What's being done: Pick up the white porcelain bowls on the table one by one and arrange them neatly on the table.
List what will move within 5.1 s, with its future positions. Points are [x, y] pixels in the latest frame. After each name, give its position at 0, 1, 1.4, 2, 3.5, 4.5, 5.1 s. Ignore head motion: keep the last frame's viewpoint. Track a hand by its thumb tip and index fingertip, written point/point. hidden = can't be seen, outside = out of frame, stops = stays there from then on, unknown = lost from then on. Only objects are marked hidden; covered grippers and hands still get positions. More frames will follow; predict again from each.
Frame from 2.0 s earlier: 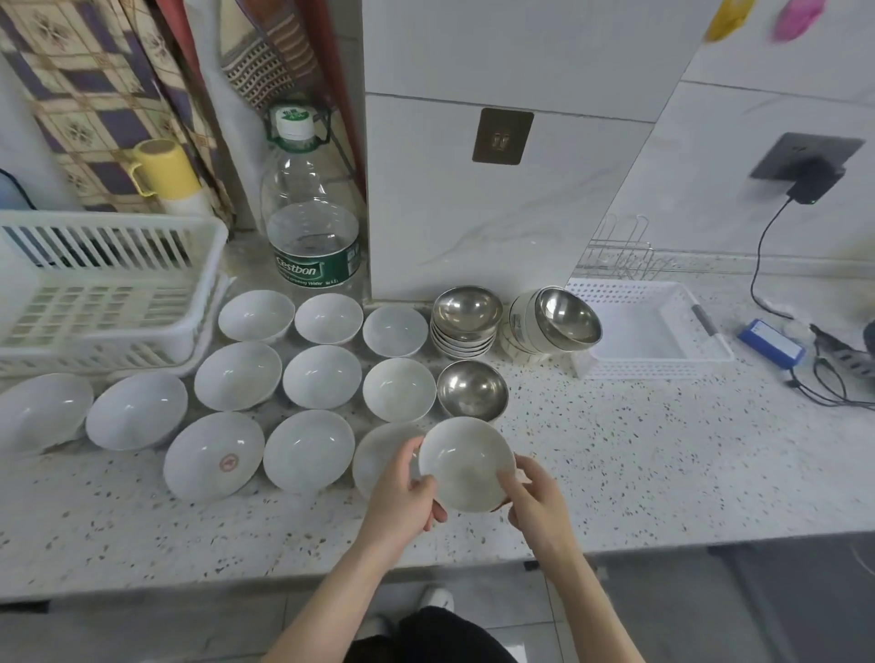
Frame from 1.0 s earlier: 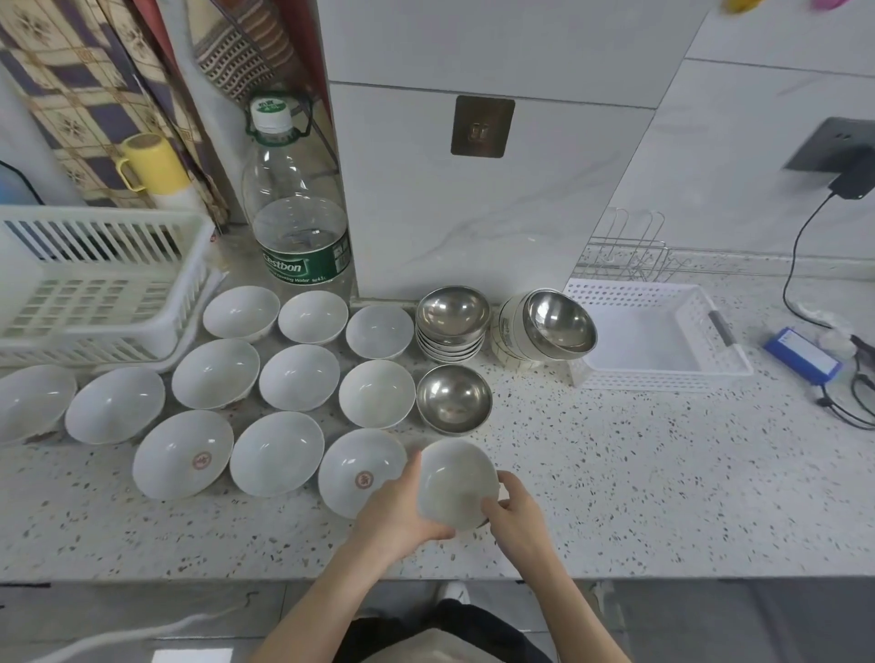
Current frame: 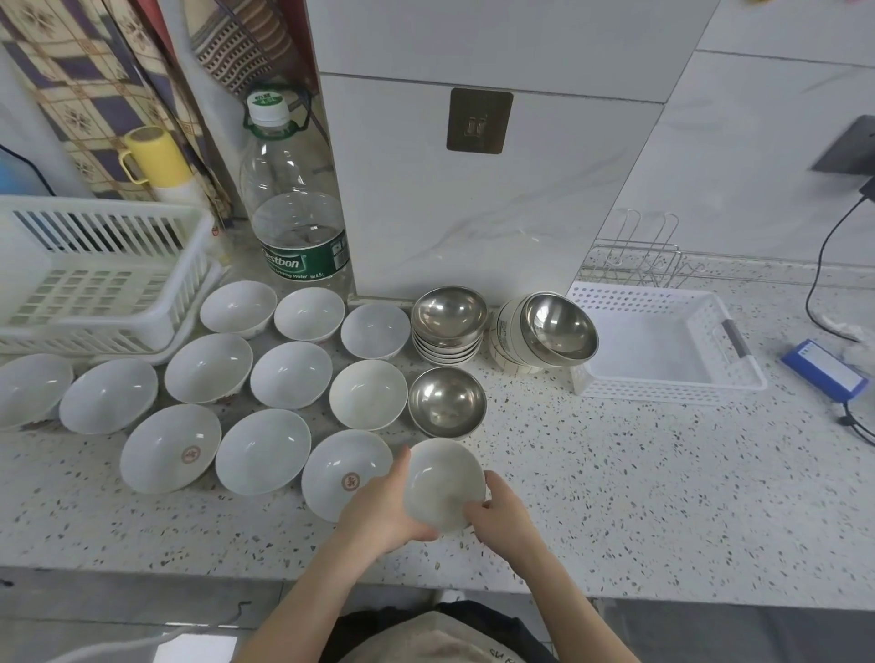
stainless steel bowl: [448, 316] [450, 316] [431, 299] [345, 324] [381, 394] [412, 393] [414, 402]
bluish-white porcelain bowl: hidden hidden [462, 328] [447, 319] [521, 431] [536, 412] [533, 409]
left hand: [433, 534]/[416, 449] [423, 331]/[425, 315] [402, 316]/[399, 293] [323, 352]/[318, 330] [365, 416]/[364, 403] [404, 427]/[389, 413] [403, 435]/[382, 414]
right hand: [469, 504]/[465, 484] [499, 391]/[502, 404] [486, 384]/[481, 393] [466, 345]/[470, 335] [539, 483]/[559, 434] [559, 445]/[554, 398] [557, 446]/[554, 397]

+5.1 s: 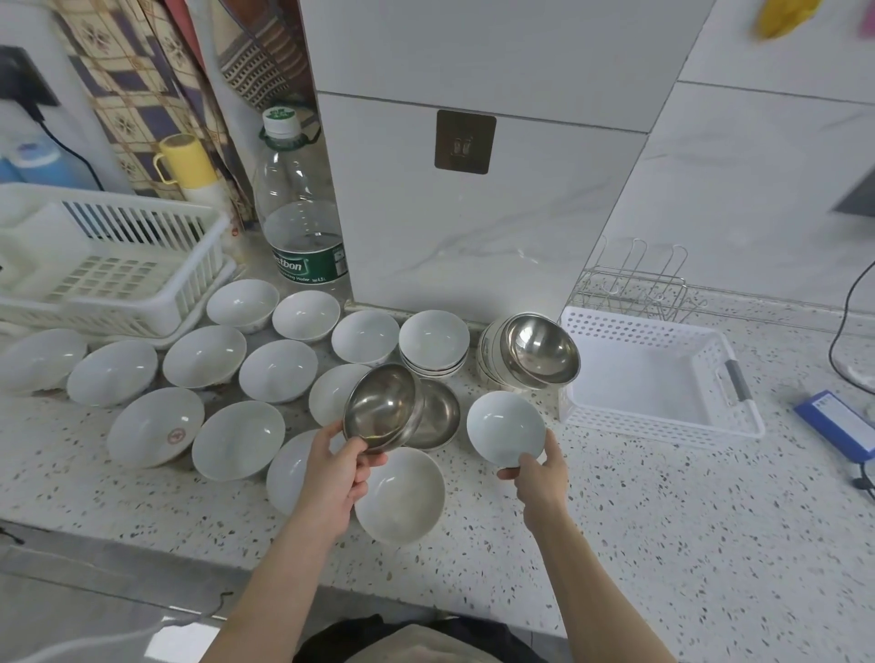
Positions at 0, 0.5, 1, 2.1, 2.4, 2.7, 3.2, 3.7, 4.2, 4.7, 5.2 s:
stainless steel bowl: [383, 407] [389, 411] [406, 406] [492, 511] stops
stainless steel bowl: [541, 350] [541, 350] [541, 350] [541, 350] [541, 350] [541, 350] [541, 350] [541, 350] [543, 343] [448, 346] [438, 361]
ivory porcelain bowl: [506, 351] [506, 351] [506, 351] [506, 351] [506, 351] [506, 351] [506, 351] [515, 351] [524, 350] [533, 350] [532, 346]
left hand: [368, 439]/[353, 416] [374, 444]/[358, 420] [387, 438]/[372, 412] [498, 564]/[456, 467] [491, 559]/[450, 465] [489, 553]/[456, 466] [497, 517]/[449, 444] [540, 354]/[506, 325] [528, 355]/[508, 311] [437, 380]/[436, 360] [426, 393]/[425, 374]
right hand: [527, 470]/[531, 420] [522, 457]/[531, 418] [544, 448]/[551, 448] [539, 516]/[534, 516] [536, 518]/[530, 517] [533, 517]/[530, 516] [534, 496]/[531, 505] [577, 399]/[567, 400] [579, 381]/[575, 374] [551, 369]/[559, 341] [564, 374]/[555, 338]

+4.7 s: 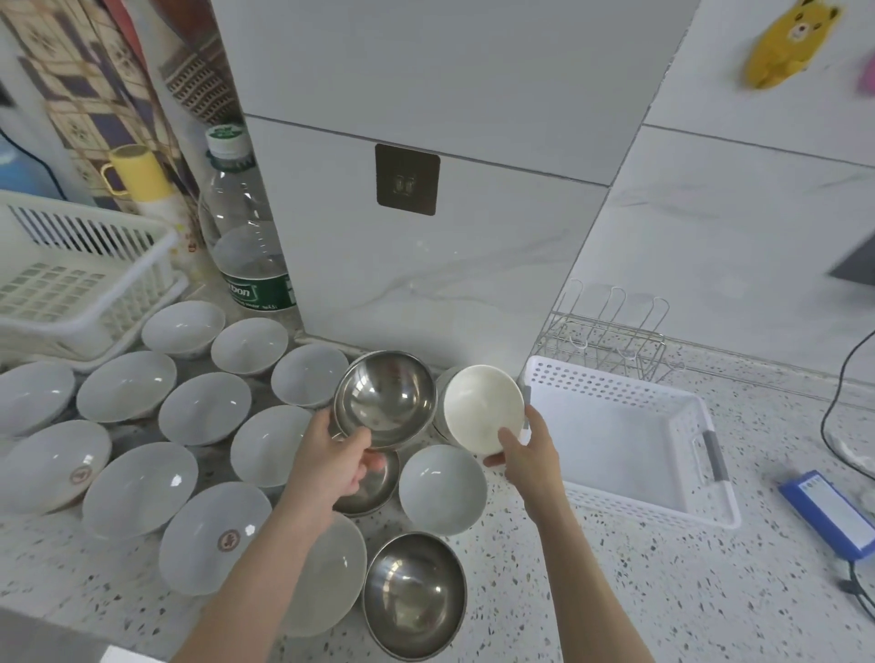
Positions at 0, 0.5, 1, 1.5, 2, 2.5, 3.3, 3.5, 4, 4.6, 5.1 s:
stainless steel bowl: [386, 399] [372, 416] [373, 422] [380, 468] [397, 499] [427, 497] [429, 501] [428, 503] [427, 505] [499, 581] [513, 642]
ivory porcelain bowl: [483, 409] [482, 404] [525, 414] [536, 540] [542, 559] [547, 543] [543, 529] [540, 528] [535, 527] stops
left hand: [363, 442]/[367, 417] [348, 456]/[352, 433] [341, 461]/[346, 444] [344, 510]/[349, 500] [355, 538]/[361, 524] [404, 534]/[399, 523] [409, 536]/[405, 530] [408, 541]/[405, 532] [405, 540]/[401, 531] [454, 619]/[467, 560] outside/[478, 587]
right hand: [502, 432]/[517, 398] [516, 438]/[512, 395] [537, 472]/[532, 442] [547, 612]/[547, 568] [557, 624]/[577, 581] [575, 604]/[585, 551] [574, 584]/[576, 533] [578, 582]/[576, 528] [566, 579]/[573, 531] [573, 605]/[541, 615] outside/[544, 651]

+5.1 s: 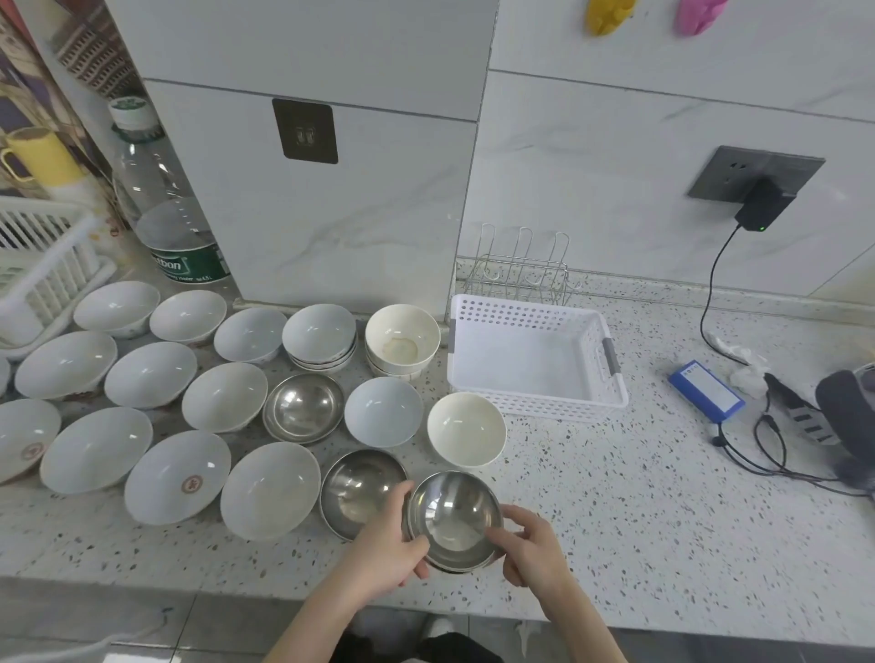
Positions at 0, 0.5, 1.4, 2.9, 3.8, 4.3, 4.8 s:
ivory porcelain bowl with ringed bottom: [402, 336] [402, 336] [402, 336] [398, 328] [332, 326] [313, 348] [343, 366]
pale yellow bowl: hidden hidden hidden hidden [395, 335] [394, 333] [463, 331]
left hand: [427, 537]/[419, 479] [450, 565]/[429, 477] [434, 520]/[401, 460] [362, 343]/[370, 312] [311, 348]/[318, 341] [294, 375]/[303, 357] [324, 398]/[334, 387]
right hand: [488, 535]/[476, 516] [489, 526]/[476, 505] [492, 493]/[492, 494] [469, 390]/[461, 380] [417, 362]/[422, 344] [427, 367]/[421, 338] [474, 379]/[468, 355]

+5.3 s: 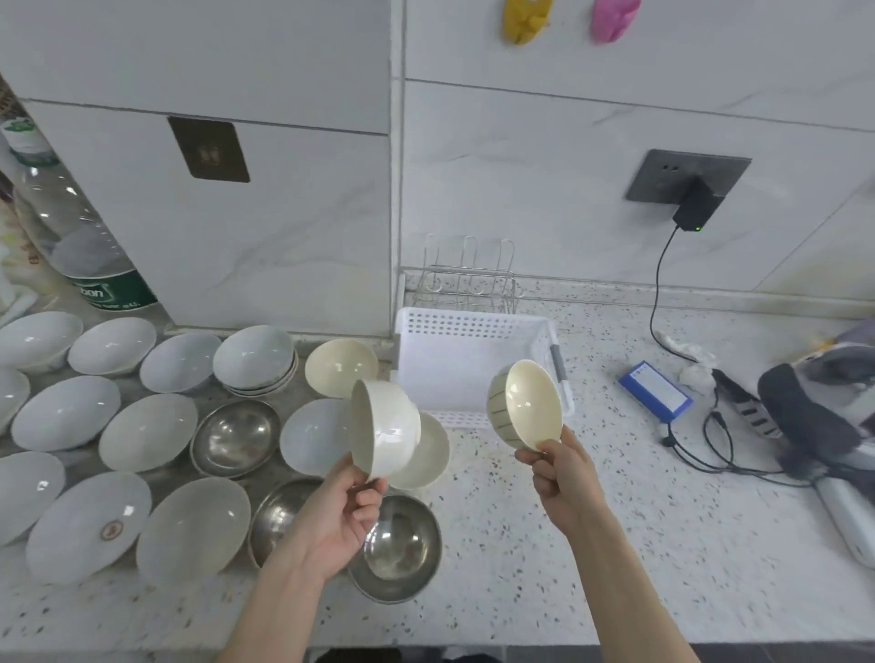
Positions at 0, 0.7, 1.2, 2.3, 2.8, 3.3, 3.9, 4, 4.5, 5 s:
ivory porcelain bowl with ringed bottom: [384, 428] [400, 447] [398, 455] [411, 455] [465, 484] [494, 526] [494, 538] [492, 540] [478, 543] [477, 541]
pale yellow bowl: [526, 406] [534, 471] [505, 461] [490, 453] stops
left hand: [373, 467]/[378, 456] [405, 488]/[408, 469] [408, 501]/[406, 473] [422, 503]/[414, 467] [446, 524]/[444, 468] [470, 547]/[479, 492] [489, 559]/[450, 489] [498, 572]/[449, 490] [497, 602]/[447, 495] [494, 599]/[458, 495]
right hand: [538, 452]/[533, 420] [566, 509]/[562, 460] [538, 494]/[529, 444] [522, 462]/[531, 450] [570, 462]/[549, 474] [548, 526]/[533, 510] [552, 541]/[536, 528] [549, 541]/[532, 527] [535, 547]/[519, 531] [528, 538]/[513, 527]

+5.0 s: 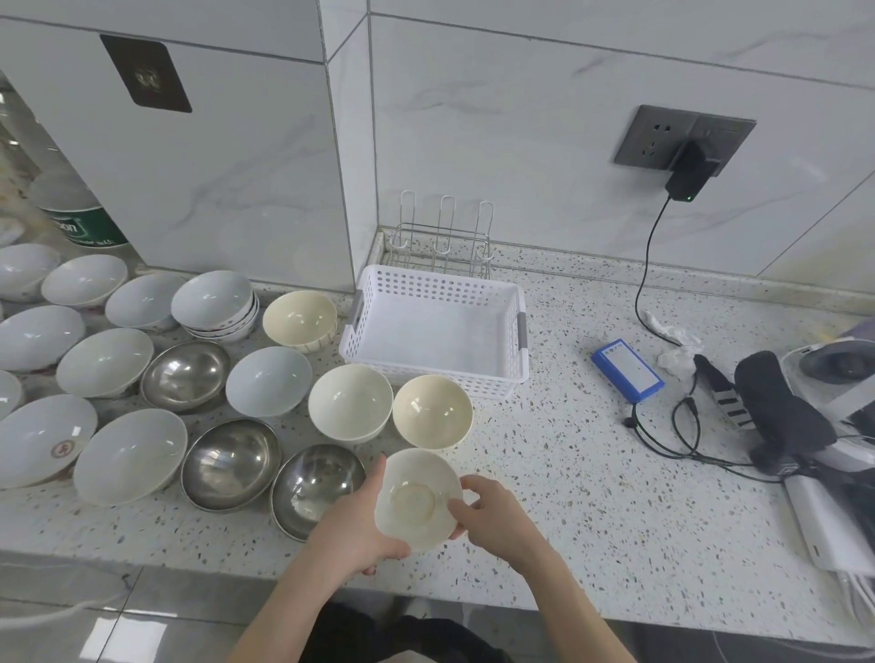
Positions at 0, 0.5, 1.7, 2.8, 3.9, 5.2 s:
white porcelain bowl with red pattern: [212, 299] [212, 299] [211, 300] [139, 269] [123, 326] [408, 378]
small white porcelain bowl: hidden hidden hidden [221, 306] [249, 302] [522, 430]
left hand: [407, 550]/[392, 449] [401, 541]/[379, 442] [190, 312]/[190, 308] [126, 304]/[128, 267] [96, 366]/[103, 315] [388, 414]/[395, 373]
right hand: [453, 497]/[442, 486] [451, 493]/[454, 490] [272, 354]/[266, 355] [243, 308]/[262, 313] [270, 340]/[271, 319] [534, 471]/[553, 439]

